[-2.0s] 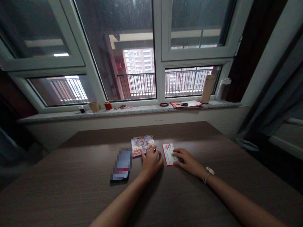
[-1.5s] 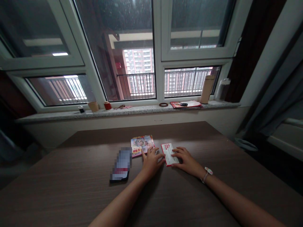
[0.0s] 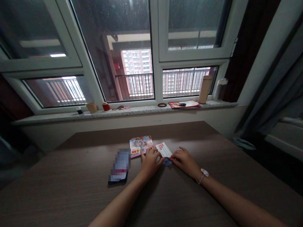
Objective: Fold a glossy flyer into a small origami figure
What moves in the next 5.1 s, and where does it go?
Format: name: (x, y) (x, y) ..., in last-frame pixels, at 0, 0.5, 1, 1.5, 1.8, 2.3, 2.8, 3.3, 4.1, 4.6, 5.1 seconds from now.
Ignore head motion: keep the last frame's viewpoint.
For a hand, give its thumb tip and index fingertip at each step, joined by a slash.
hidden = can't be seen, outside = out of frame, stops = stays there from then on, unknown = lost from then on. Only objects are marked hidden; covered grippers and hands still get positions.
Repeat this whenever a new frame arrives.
left hand: (164, 159)/(162, 157) (163, 160)/(159, 147) (161, 160)/(164, 153) (168, 166)/(167, 155) (167, 162)/(168, 156) (166, 158)/(164, 155) (162, 157)/(164, 148) (163, 157)/(164, 153) (163, 157)/(165, 154) (162, 156)/(165, 152) (163, 156)/(165, 151)
right hand: (172, 159)/(171, 161) (178, 153)/(175, 148) (178, 156)/(174, 156) (174, 163)/(169, 156) (174, 166)/(170, 156) (176, 155)/(174, 152) (176, 154)/(172, 151) (174, 157)/(171, 153) (174, 159)/(171, 153) stops

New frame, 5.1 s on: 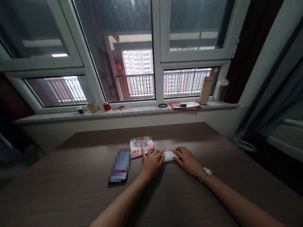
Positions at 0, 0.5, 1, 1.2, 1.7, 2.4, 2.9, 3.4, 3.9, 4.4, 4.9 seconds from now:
left hand: (164, 156)/(165, 152) (164, 157)/(166, 154) (164, 156)/(166, 154) (164, 156)/(166, 153) (163, 156)/(166, 153) (164, 156)/(166, 153) (163, 156)/(166, 153) (163, 156)/(166, 153) (164, 156)/(166, 153) (167, 158)/(167, 157) (168, 160)/(169, 160)

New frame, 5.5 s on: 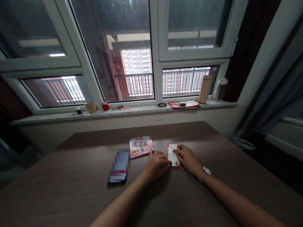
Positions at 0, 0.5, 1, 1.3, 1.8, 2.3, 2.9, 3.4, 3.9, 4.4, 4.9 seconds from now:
left hand: (170, 166)/(173, 164) (164, 160)/(165, 156) (166, 160)/(167, 156) stops
right hand: (178, 154)/(173, 151) (176, 156)/(171, 153) (176, 156)/(171, 153) (175, 156)/(170, 154) (175, 158)/(170, 156) (175, 158)/(170, 155) (176, 159)/(169, 158) (175, 159)/(169, 157) (175, 159)/(168, 157) (175, 159)/(168, 156) (175, 159)/(169, 154)

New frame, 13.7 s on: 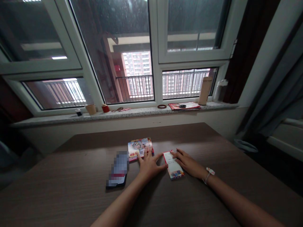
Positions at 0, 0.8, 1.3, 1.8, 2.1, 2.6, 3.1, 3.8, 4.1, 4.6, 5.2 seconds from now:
glossy flyer with red-edged white back: (173, 165) (173, 165) (173, 165) (173, 164) (171, 161) (170, 160) (170, 160) (170, 160) (169, 157) stops
right hand: (176, 160)/(171, 154) (175, 158)/(171, 155) (176, 159)/(174, 160) (177, 162)/(173, 160) (175, 158)/(171, 158) (175, 161)/(170, 157) (177, 167)/(170, 156) (177, 169)/(170, 155) (174, 166)/(171, 155) (177, 156)/(175, 155) (176, 158)/(176, 155)

